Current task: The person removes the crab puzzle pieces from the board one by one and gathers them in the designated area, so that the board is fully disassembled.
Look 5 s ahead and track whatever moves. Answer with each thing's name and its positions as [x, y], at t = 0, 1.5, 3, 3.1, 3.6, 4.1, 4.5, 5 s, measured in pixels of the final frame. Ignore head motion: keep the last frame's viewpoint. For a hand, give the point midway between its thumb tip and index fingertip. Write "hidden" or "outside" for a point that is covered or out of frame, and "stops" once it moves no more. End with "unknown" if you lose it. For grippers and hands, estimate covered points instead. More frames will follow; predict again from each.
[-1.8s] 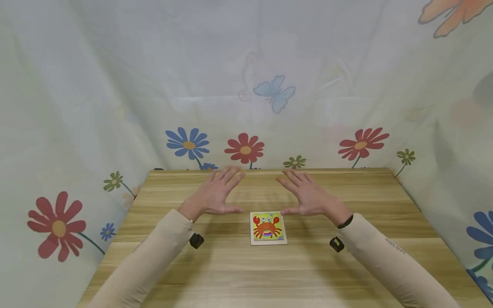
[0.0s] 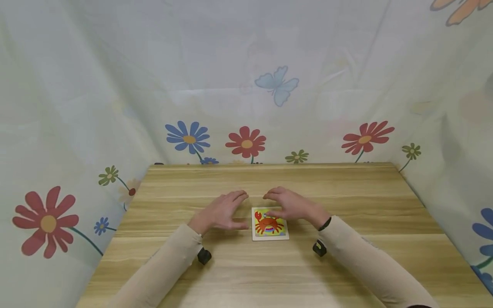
left hand: [244, 208] [249, 218] unknown

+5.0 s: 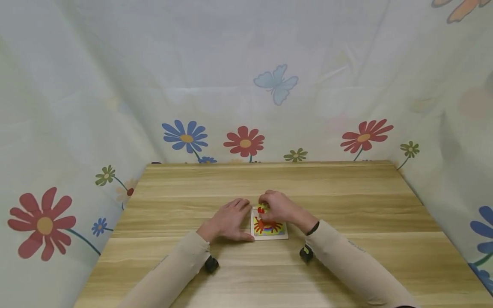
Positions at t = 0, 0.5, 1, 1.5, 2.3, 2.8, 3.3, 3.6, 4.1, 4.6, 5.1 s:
yellow puzzle piece with red crab claw: [263, 209] [271, 203] [283, 199] [295, 198] [310, 200] stops
right hand: [255, 209] [263, 203] [276, 199] [287, 198] [301, 200] [305, 200] [306, 201] [305, 202] [305, 201] [305, 202] [299, 200]

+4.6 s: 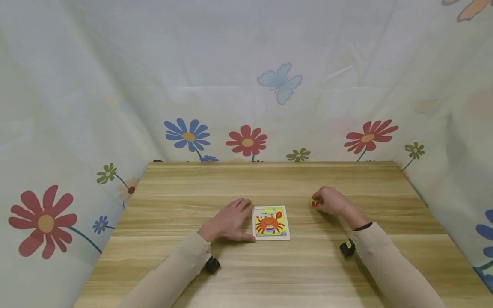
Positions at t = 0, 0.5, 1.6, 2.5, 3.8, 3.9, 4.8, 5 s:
yellow puzzle piece with crab eyes: [269, 212] [269, 212] [269, 212] [269, 212] [268, 211] [269, 210] [273, 203] [276, 201]
right hand: [307, 202] [302, 200] [272, 206] [262, 209] [262, 209] [263, 208] [267, 202] [271, 200]

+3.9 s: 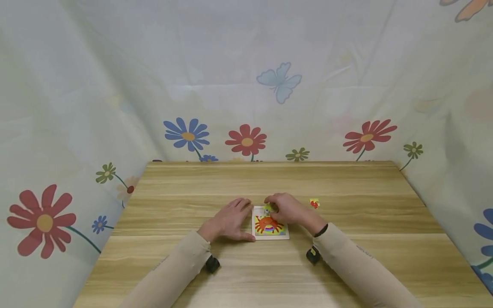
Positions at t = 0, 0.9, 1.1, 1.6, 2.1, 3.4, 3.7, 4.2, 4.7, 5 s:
yellow puzzle piece with crab eyes: [269, 210] [272, 203] [276, 200] [288, 195] [298, 193] [320, 194] [323, 197] [324, 200] stops
right hand: [262, 208] [266, 202] [270, 199] [282, 194] [292, 192] [314, 193] [316, 195] [318, 198] stops

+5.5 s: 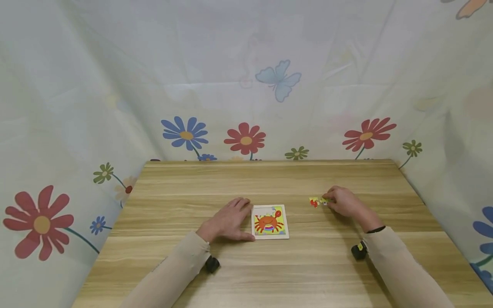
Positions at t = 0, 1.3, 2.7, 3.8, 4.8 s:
right hand: [318, 199] [303, 196] [275, 206] [269, 209] [268, 209]

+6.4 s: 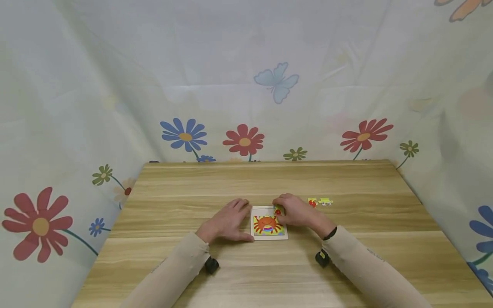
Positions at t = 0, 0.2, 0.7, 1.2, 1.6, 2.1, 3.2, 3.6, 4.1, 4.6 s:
puzzle piece with red claw and bubbles: [278, 210] [279, 210] [283, 205] [292, 199] [301, 196] [311, 193] [335, 193] [338, 197] stops
right hand: [270, 209] [270, 208] [274, 203] [284, 198] [290, 195] [300, 192] [323, 192] [328, 196] [330, 199] [330, 200]

